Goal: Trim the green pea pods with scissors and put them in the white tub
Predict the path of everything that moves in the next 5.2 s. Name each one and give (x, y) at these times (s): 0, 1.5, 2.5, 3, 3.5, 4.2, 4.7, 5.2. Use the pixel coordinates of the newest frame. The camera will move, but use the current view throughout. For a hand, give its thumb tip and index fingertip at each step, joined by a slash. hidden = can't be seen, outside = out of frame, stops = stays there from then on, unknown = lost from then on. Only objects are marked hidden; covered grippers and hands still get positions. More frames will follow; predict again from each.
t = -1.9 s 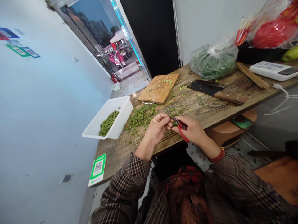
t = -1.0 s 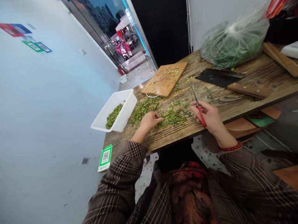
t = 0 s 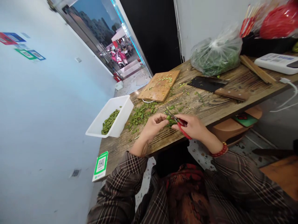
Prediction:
red-handled scissors: (179, 124) (190, 114) (180, 122) (178, 121) (180, 121) (179, 121) (188, 115) (191, 115)
green pea pod: (167, 118) (152, 119) hidden hidden hidden hidden hidden hidden
left hand: (171, 121)/(169, 120) (157, 110)/(156, 112) (169, 116)/(166, 114) (172, 117)/(169, 119) (164, 112)/(162, 111) (166, 110)/(165, 111) (167, 117)/(167, 117) (155, 142)/(154, 143)
right hand: (173, 127)/(172, 120) (184, 114)/(183, 111) (174, 125)/(175, 117) (173, 126)/(174, 119) (174, 124)/(175, 116) (174, 124)/(175, 118) (181, 117)/(180, 113) (184, 117)/(183, 113)

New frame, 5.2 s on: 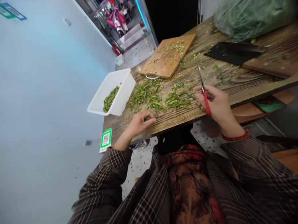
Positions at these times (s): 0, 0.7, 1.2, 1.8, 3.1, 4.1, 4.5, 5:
red-handled scissors: (204, 93) (199, 97) (201, 95) (201, 96) (183, 109) (185, 106) (201, 92) (200, 92)
left hand: (157, 122)/(156, 124) (163, 146)/(161, 146) unknown
right hand: (195, 95)/(194, 91) (189, 100)/(190, 93) (191, 99)/(191, 94) (192, 97)/(191, 93) (177, 112)/(177, 105) (179, 109)/(179, 102) (193, 93)/(192, 88) (192, 94)/(190, 89)

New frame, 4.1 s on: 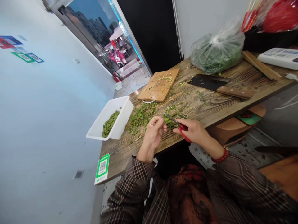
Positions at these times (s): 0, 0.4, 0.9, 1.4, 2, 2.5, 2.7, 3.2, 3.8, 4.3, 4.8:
red-handled scissors: (179, 126) (190, 114) (190, 114) (181, 123) (181, 125) (190, 116) (189, 116) (188, 116) (179, 125) (175, 128) (179, 123)
green pea pod: hidden hidden (161, 110) (163, 117) (163, 119) (162, 123) hidden hidden hidden hidden hidden
green pea pod: hidden hidden hidden hidden hidden hidden hidden (162, 119) (154, 119) (159, 124) (153, 124)
left hand: (164, 119)/(161, 121) (166, 110)/(164, 112) (169, 112)/(166, 111) (173, 118)/(171, 116) (173, 120)/(169, 120) (165, 116)/(166, 116) (168, 121)/(170, 121) (166, 122)/(165, 121) (162, 118)/(161, 118) (168, 125)/(167, 124) (158, 118)/(156, 118)
right hand: (175, 129)/(174, 123) (184, 115)/(183, 111) (183, 116)/(182, 111) (175, 128)/(175, 119) (176, 129)/(177, 124) (183, 118)/(182, 113) (183, 118)/(182, 113) (182, 120)/(181, 114) (174, 131)/(173, 121) (169, 133)/(168, 124) (172, 128)/(173, 120)

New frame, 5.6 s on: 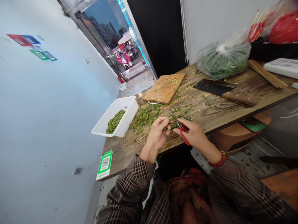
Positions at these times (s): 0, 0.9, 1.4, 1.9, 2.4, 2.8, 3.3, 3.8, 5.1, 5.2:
red-handled scissors: (180, 127) (202, 114) (193, 124) (189, 126) (189, 124) (187, 127) (206, 113) (206, 113) (187, 126) (187, 126)
green pea pod: hidden hidden (171, 117) (173, 120) (171, 122) (173, 126) (171, 120) hidden hidden hidden
green pea pod: hidden hidden hidden hidden hidden hidden hidden (179, 118) (171, 121) (171, 121)
left hand: (170, 119)/(168, 121) (180, 125)/(182, 125) (179, 118)/(177, 116) (182, 121)/(178, 123) (175, 117)/(171, 117) (179, 118)/(174, 119) (177, 112)/(175, 115) (183, 121)/(183, 120) (180, 121)/(180, 122) (180, 122)/(179, 124)
right hand: (175, 130)/(175, 122) (196, 114)/(194, 110) (187, 129)/(186, 120) (184, 131)/(184, 125) (183, 128)/(184, 120) (181, 129)/(180, 122) (199, 112)/(197, 111) (198, 113)/(196, 110) (182, 131)/(181, 124) (182, 131)/(182, 125)

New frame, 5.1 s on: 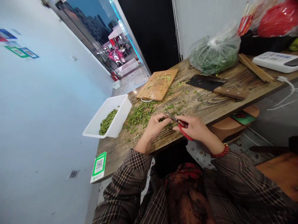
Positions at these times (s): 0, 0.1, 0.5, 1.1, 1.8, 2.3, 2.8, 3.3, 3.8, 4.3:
red-handled scissors: (179, 123) (179, 124) (181, 121) (177, 125) (191, 113) (192, 112) (190, 111) (191, 105) (163, 113) (160, 110)
left hand: (172, 119)/(172, 120) (172, 120)/(171, 121) (165, 115)/(163, 115) (169, 117)/(165, 118) unknown
right hand: (174, 128)/(173, 122) (174, 129)/(174, 123) (175, 125)/(176, 118) (171, 129)/(171, 121) (184, 114)/(183, 110) (185, 113)/(185, 109) (183, 112)/(183, 104) (187, 110)/(185, 102) (167, 114)/(159, 108) unknown

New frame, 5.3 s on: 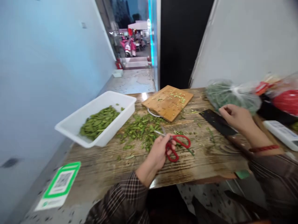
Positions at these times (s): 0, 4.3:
left hand: (172, 134)/(174, 137) (114, 133)/(116, 135)

